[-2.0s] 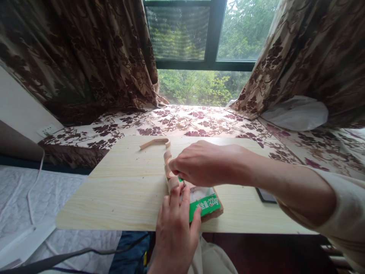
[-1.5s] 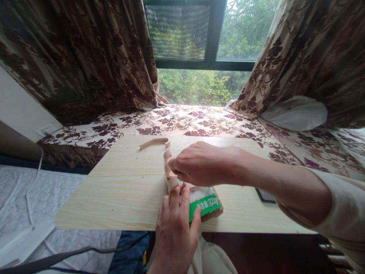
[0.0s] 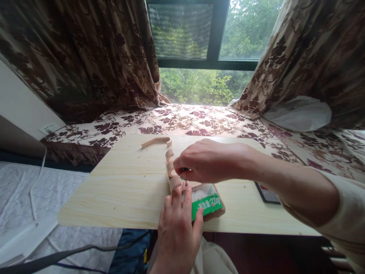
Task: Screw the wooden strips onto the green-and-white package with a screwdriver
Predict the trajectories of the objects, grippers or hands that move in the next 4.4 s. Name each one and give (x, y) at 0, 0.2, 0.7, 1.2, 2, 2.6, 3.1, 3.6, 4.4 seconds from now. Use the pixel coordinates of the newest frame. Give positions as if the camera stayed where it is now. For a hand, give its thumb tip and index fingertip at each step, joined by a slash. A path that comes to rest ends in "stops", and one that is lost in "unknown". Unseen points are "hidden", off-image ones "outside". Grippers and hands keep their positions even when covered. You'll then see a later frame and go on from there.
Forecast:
right hand: (185, 172)/(187, 176) (181, 165)/(186, 170) (186, 169)/(185, 174) (182, 168)/(189, 174) (180, 165)/(188, 168) (180, 166)/(187, 169) (181, 163)/(187, 166) (181, 166)/(187, 169) (184, 171)/(186, 172)

